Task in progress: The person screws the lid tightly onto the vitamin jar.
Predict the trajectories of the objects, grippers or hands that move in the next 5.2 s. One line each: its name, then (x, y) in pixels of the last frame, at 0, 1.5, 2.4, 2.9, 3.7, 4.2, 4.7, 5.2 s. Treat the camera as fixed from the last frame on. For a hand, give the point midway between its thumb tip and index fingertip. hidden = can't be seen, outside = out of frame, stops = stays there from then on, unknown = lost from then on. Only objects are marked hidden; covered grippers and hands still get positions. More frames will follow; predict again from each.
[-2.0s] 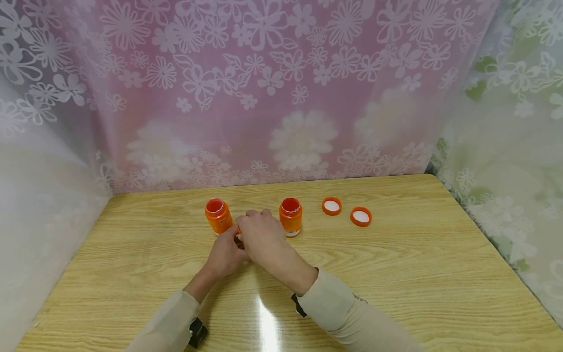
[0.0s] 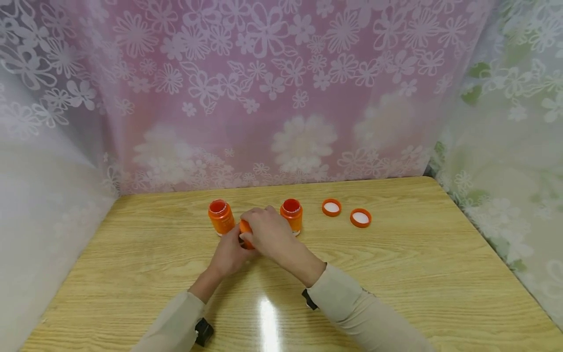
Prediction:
left hand: (265, 239) (301, 197) (298, 210) (300, 211) (306, 215) stops
right hand: (248, 228) (339, 190) (359, 203) (361, 208) (361, 215) stops

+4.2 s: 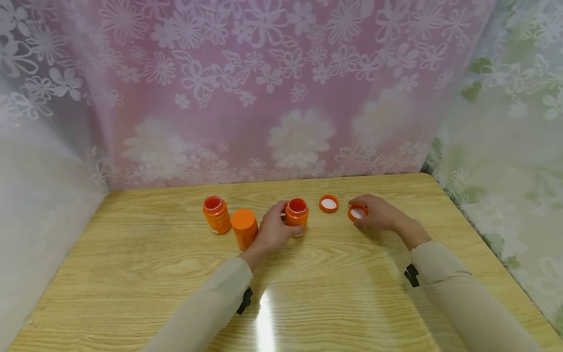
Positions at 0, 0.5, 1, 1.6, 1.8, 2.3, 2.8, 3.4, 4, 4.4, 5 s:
orange screw lid: (358, 212) (357, 212) (357, 213) (356, 212) (352, 209) (334, 199) (317, 192) (300, 189) (299, 191) (299, 195) (299, 199)
right hand: (356, 212) (357, 214) (356, 214) (355, 211) (352, 208) (331, 199) (317, 193) (299, 190) (302, 193) (304, 202) (305, 207)

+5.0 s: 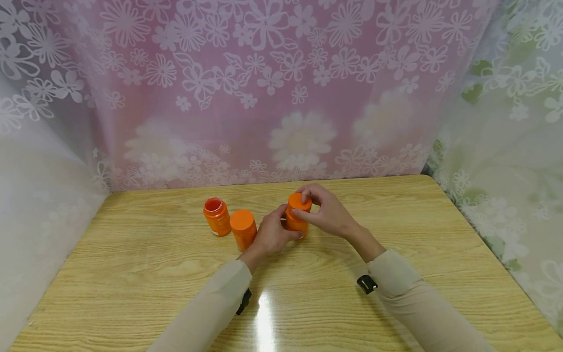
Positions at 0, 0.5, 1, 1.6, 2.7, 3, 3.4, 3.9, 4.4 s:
right hand: (305, 209) (305, 212) (305, 213) (304, 209) (296, 212) (296, 211) (296, 209) (296, 197) (301, 209)

